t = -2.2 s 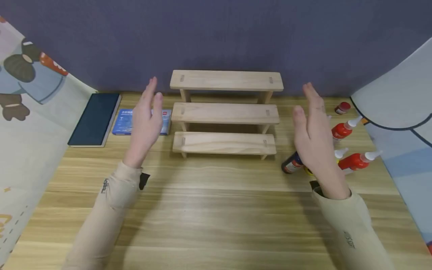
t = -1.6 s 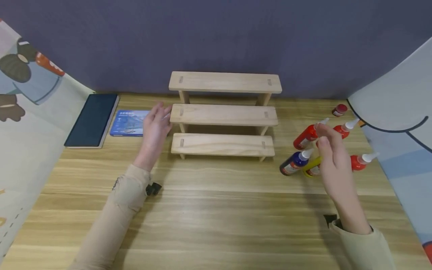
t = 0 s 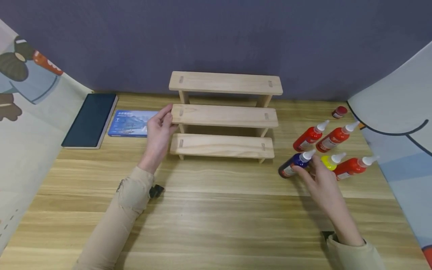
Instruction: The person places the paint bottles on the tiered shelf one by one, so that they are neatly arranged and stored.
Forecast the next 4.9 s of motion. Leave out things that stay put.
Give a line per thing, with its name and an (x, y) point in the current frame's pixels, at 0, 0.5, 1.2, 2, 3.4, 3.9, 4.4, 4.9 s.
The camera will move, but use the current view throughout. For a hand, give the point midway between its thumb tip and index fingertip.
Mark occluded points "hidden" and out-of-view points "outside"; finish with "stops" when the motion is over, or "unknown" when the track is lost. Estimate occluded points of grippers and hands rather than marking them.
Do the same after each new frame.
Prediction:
blue paint bottle: (296, 164) (299, 155) (299, 138) (292, 116) (272, 105) stops
right hand: (300, 162) (305, 153) (305, 132) (298, 108) (279, 95) (283, 93) (311, 101) (343, 126)

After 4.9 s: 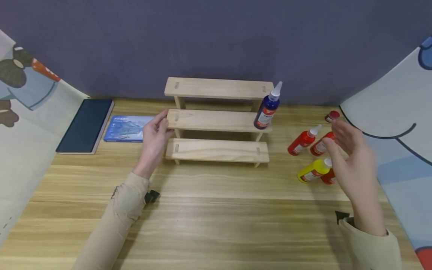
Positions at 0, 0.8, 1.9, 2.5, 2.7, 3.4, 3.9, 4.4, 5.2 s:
yellow paint bottle: (314, 170) (314, 171) (315, 170) (314, 167) (314, 165) (300, 150) (283, 141) (267, 134) (241, 122)
right hand: (334, 130) (325, 164) (318, 168) (319, 165) (320, 162) (304, 146) (287, 135) (271, 126) (244, 113)

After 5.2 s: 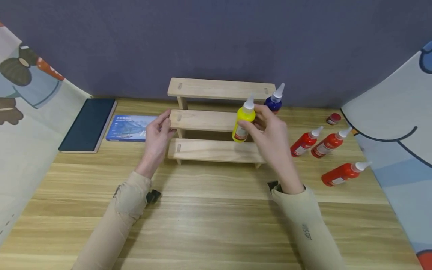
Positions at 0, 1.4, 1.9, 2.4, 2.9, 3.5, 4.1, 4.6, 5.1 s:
yellow paint bottle: (244, 123) (226, 110) stops
right hand: (246, 114) (225, 100) (236, 101) (284, 104) (327, 109) (319, 125) (310, 134) (310, 134) (309, 138)

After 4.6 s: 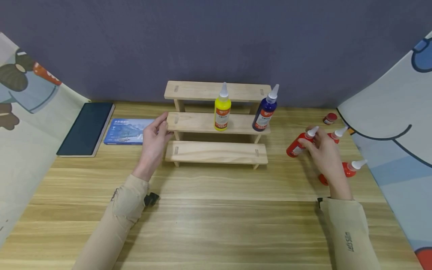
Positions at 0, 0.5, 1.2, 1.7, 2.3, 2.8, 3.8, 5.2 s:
red paint bottle: (300, 143) (301, 143) (301, 143) (303, 139) (299, 139) (289, 138) (251, 138) (194, 125)
right hand: (307, 134) (305, 138) (306, 140) (307, 135) (304, 131) (293, 131) (252, 131) (189, 116)

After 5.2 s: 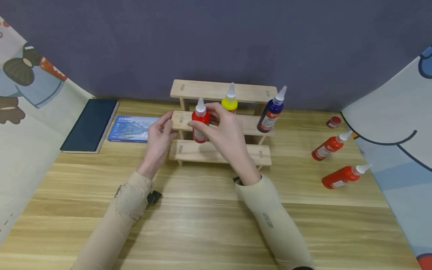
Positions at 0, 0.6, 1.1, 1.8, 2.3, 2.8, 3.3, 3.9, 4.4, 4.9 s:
red paint bottle: (200, 124) (188, 113) (184, 107) stops
right hand: (196, 115) (181, 103) (178, 97) (178, 96) (182, 96) (188, 99) (206, 107) (237, 113) (261, 117) (302, 122)

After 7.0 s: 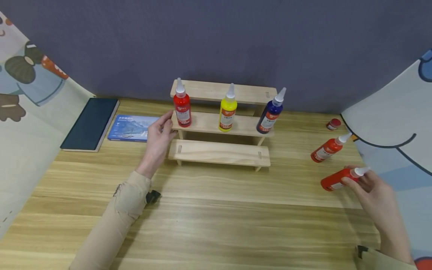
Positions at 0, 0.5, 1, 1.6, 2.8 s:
orange-red paint bottle: (340, 178) (340, 179) (340, 179) (338, 173) (313, 156)
right hand: (349, 174) (350, 176) (350, 176) (350, 170) (324, 152)

